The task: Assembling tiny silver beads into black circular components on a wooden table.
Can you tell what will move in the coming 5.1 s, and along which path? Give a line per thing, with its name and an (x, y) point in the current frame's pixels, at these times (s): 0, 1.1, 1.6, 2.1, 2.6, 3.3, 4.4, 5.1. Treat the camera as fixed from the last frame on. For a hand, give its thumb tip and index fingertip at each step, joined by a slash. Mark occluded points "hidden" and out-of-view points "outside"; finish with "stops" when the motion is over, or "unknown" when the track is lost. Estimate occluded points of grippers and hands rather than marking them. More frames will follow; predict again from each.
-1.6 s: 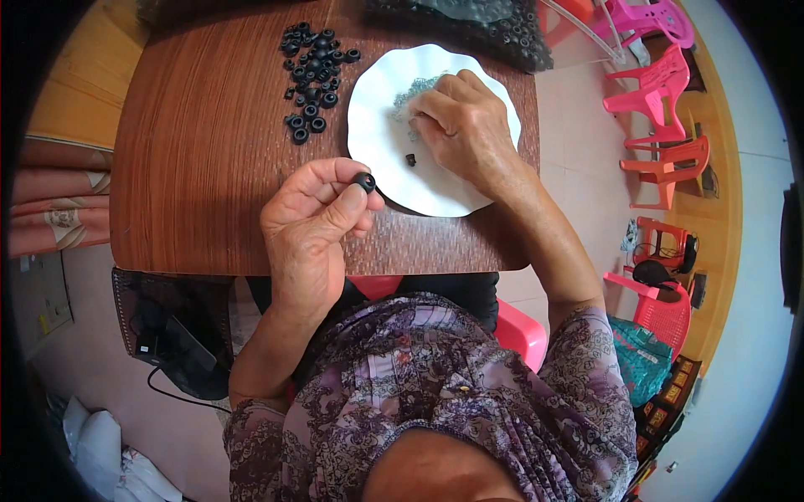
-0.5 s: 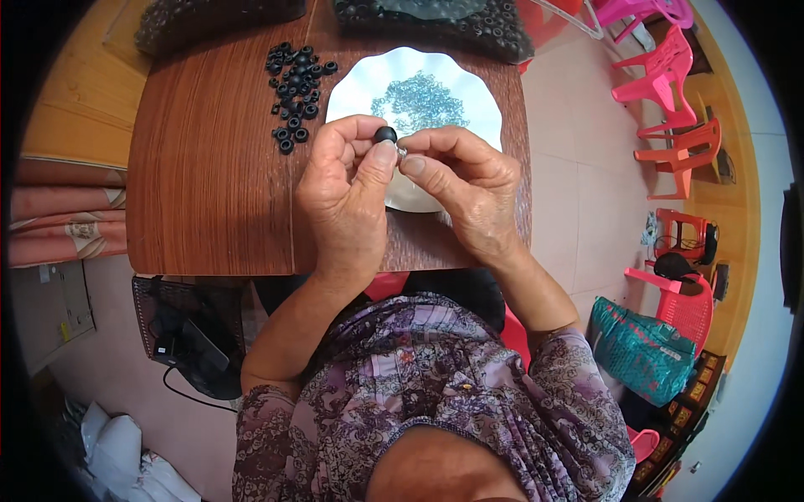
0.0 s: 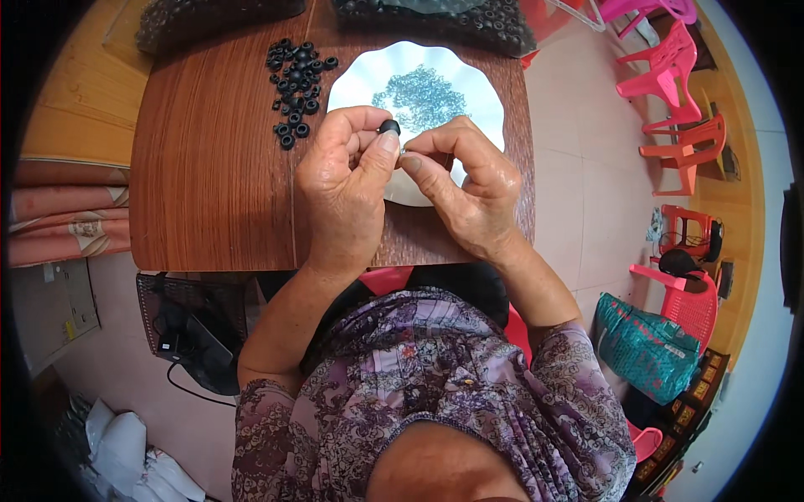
tiny silver coil piece: (403, 153) (423, 132) (409, 138) (410, 140) (410, 132) (415, 121) (402, 140) (412, 142)
left hand: (394, 133)/(386, 116) (373, 119)/(379, 107) (401, 147)/(407, 135) (393, 135)/(400, 145) (396, 128)/(403, 139) (355, 114)/(359, 109) (397, 150)/(396, 132) (396, 150)/(401, 134)
right hand: (410, 162)/(415, 151) (437, 133)/(430, 130) (426, 141)/(424, 131) (419, 152)/(417, 132) (423, 141)/(422, 127) (435, 129)/(428, 118) (414, 137)/(410, 127) (419, 153)/(422, 134)

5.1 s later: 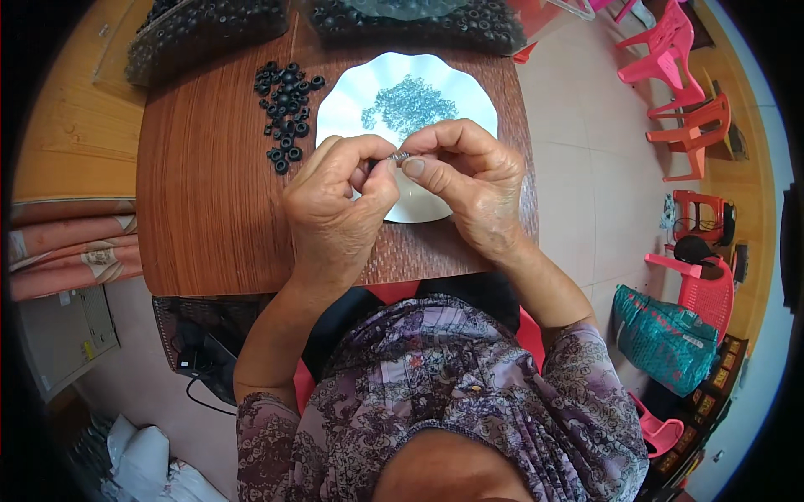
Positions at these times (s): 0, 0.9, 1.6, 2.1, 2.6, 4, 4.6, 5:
tiny silver coil piece: (401, 157) (420, 155) (417, 147) (407, 143) (408, 150) (401, 154) (408, 159) (411, 156)
left hand: (385, 167)/(389, 150) (401, 157)/(407, 148) (411, 153)/(409, 148) (398, 147)/(400, 139) (402, 161)/(399, 149) (397, 147)/(396, 158) (398, 147)/(404, 165) (398, 144)/(402, 161)
right hand: (410, 167)/(411, 148) (433, 162)/(433, 145) (429, 153)/(429, 140) (417, 152)/(421, 139) (430, 150)/(425, 140) (413, 160)/(411, 137) (409, 165)/(410, 143) (410, 166)/(419, 142)

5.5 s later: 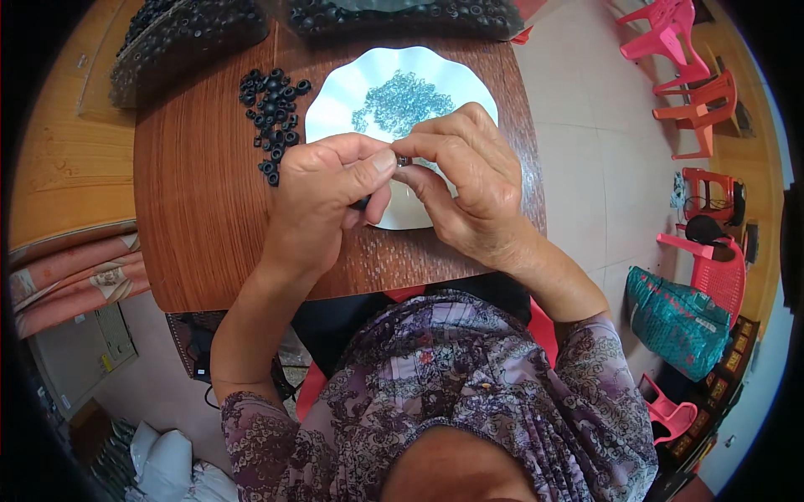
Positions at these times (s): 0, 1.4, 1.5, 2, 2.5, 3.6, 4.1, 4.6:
left hand: (389, 153)/(396, 165) (386, 152)/(402, 168) (384, 150)/(398, 168) (380, 149)/(397, 161) (383, 142)/(386, 165) (392, 155)/(390, 141) (404, 165)/(391, 150) (391, 166)/(382, 158)
right hand: (408, 166)/(406, 145) (403, 174)/(400, 151) (401, 175)/(399, 151) (406, 168)/(407, 156) (413, 158)/(412, 150) (404, 141)/(404, 142) (409, 138)/(407, 146) (398, 144)/(401, 149)

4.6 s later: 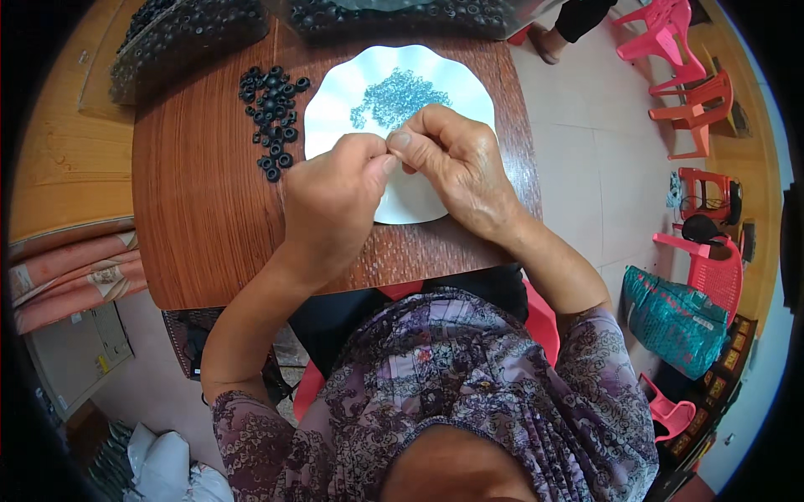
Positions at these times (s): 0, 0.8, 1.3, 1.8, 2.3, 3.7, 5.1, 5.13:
tiny silver coil piece: hidden (396, 153) (392, 152) (388, 152) (396, 146) (405, 141) (414, 146) (413, 145)
left hand: (390, 162)/(382, 154) (385, 145)/(390, 153) (380, 136)/(386, 151) (377, 142)/(388, 156) (386, 144)/(389, 158) (395, 139)/(399, 152) (339, 123)/(362, 136) (337, 128)/(362, 133)
right hand: (397, 140)/(400, 146) (407, 152)/(409, 145) (407, 147)/(403, 141) (407, 153)/(406, 145) (409, 156)/(412, 146) (421, 138)/(417, 126) (419, 153)/(420, 139) (420, 153)/(421, 139)

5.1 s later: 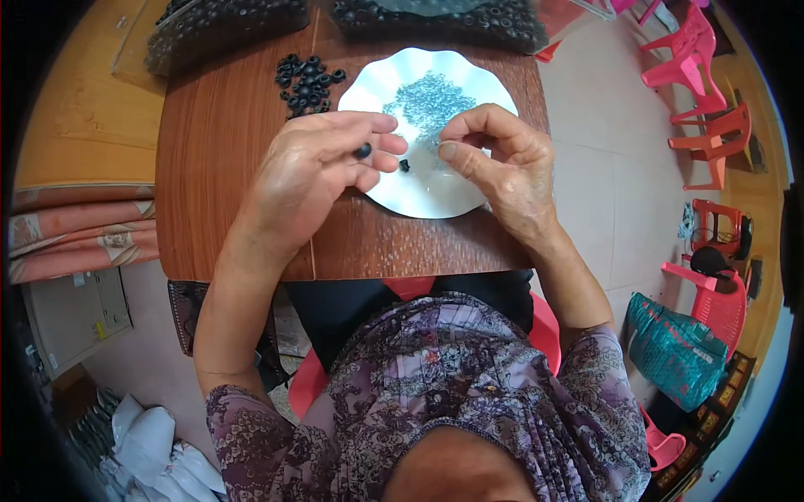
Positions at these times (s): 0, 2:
black round cap: (363, 151) (379, 168)
tiny silver coil piece: (437, 144) (393, 169)
left hand: (366, 120)/(390, 128) (372, 176)/(375, 149)
right hand: (443, 152)/(445, 139) (411, 186)/(410, 171)

